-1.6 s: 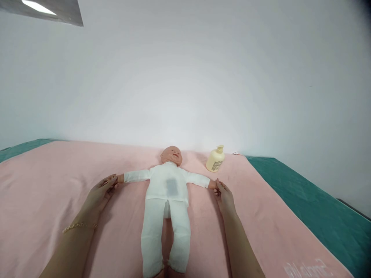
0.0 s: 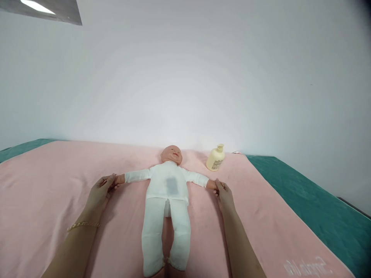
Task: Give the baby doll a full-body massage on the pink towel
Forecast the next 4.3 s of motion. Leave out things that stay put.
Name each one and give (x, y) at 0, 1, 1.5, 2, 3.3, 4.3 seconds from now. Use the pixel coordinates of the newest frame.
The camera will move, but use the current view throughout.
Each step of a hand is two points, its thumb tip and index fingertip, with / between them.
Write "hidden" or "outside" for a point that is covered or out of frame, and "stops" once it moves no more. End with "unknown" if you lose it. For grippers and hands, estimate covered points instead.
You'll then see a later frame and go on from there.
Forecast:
left hand: (116, 176)/(116, 178) (116, 178)/(115, 174) (121, 226)/(112, 210) outside/(148, 270) outside (156, 229)/(148, 210)
right hand: (216, 179)/(215, 184) (217, 182)/(218, 181) (224, 189)/(223, 186) (219, 182)/(224, 182) (218, 181)/(222, 175) (180, 198)/(174, 191)

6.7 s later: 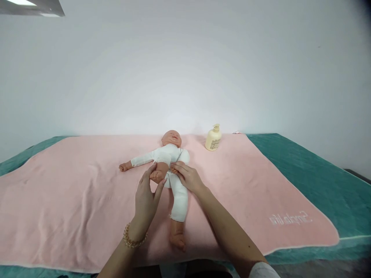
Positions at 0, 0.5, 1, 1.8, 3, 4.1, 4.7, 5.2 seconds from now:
left hand: (163, 179)/(155, 165) (153, 204)/(146, 186) (143, 237)/(137, 218) (141, 240)/(135, 221) (155, 190)/(147, 176) (145, 240)/(138, 218) (146, 241)/(141, 221) unknown
right hand: (178, 171)/(169, 166) (192, 162)/(192, 152) (213, 159)/(216, 160) (210, 161)/(219, 157) (178, 172)/(171, 164) (214, 163)/(213, 162) (213, 162)/(213, 162) (205, 158)/(207, 153)

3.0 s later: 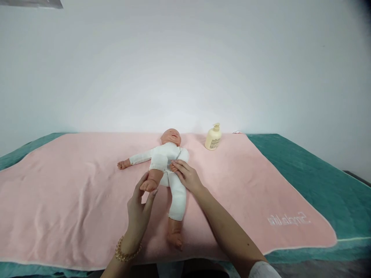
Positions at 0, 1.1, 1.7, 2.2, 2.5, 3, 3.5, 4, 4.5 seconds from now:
left hand: (153, 188)/(145, 174) (142, 238)/(136, 216) (143, 239)/(138, 219) unknown
right hand: (177, 170)/(170, 162) (213, 162)/(212, 161) (212, 161)/(212, 161) (204, 157)/(207, 152) (188, 167)/(187, 157) (181, 171)/(174, 163) (181, 171)/(174, 163) (202, 158)/(205, 150) (210, 159)/(211, 161)

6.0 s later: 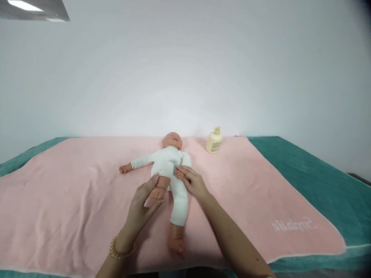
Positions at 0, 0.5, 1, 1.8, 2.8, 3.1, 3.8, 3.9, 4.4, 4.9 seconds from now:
left hand: (161, 197)/(156, 178) (155, 203)/(151, 183) (144, 239)/(143, 215) (143, 247)/(143, 225) (157, 203)/(149, 184) (154, 190)/(148, 174) (142, 223)/(138, 202) (139, 231)/(137, 209) (144, 248)/(144, 227) (144, 246)/(144, 225)
right hand: (183, 176)/(177, 167) (185, 174)/(181, 165) (207, 161)/(210, 156) (212, 161)/(214, 162) (181, 176)/(177, 165) (181, 177)/(175, 166) (205, 162)/(207, 155) (210, 161)/(210, 157) (215, 162)/(214, 165) (211, 160)/(212, 158)

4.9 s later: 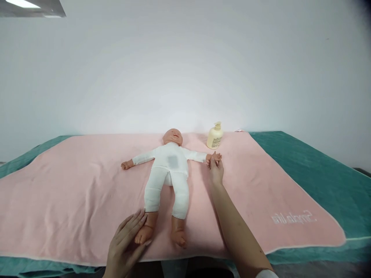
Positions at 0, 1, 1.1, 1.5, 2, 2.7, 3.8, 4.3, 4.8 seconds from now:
baby doll in white clothes: (170, 166) (170, 166) (171, 166) (170, 166) (170, 166) (168, 167) (167, 167) (164, 167) (163, 165)
left hand: (146, 238)/(145, 218) (159, 187)/(152, 169) (159, 188)/(152, 171) (153, 207)/(148, 186) (145, 236)/(141, 213) (134, 250)/(124, 209) (132, 162)/(127, 162) (135, 156)/(132, 153) (155, 164)/(155, 155)
right hand: (211, 156)/(213, 154) (181, 170)/(175, 161) (181, 170)/(175, 161) (186, 168)/(185, 158) (212, 157)/(210, 156) (219, 194)/(222, 186) (183, 235)/(193, 217) (202, 218)/(212, 203) (188, 191)/(193, 181)

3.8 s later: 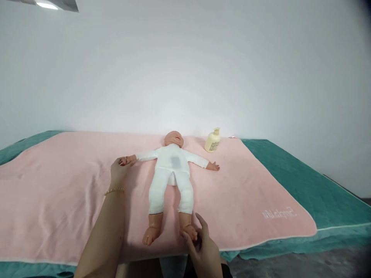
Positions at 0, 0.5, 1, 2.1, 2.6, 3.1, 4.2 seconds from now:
left hand: (135, 161)/(129, 161) (140, 155)/(136, 152) (161, 164)/(160, 155) (139, 153)/(139, 151) (129, 159)/(133, 163) (132, 157)/(132, 157) (162, 165)/(168, 162)
right hand: (188, 230)/(195, 214) (209, 212)/(215, 200) (196, 189)/(199, 179) (197, 213)/(204, 200) (193, 233)/(194, 212) (196, 230)/(198, 212) (195, 180)/(191, 167)

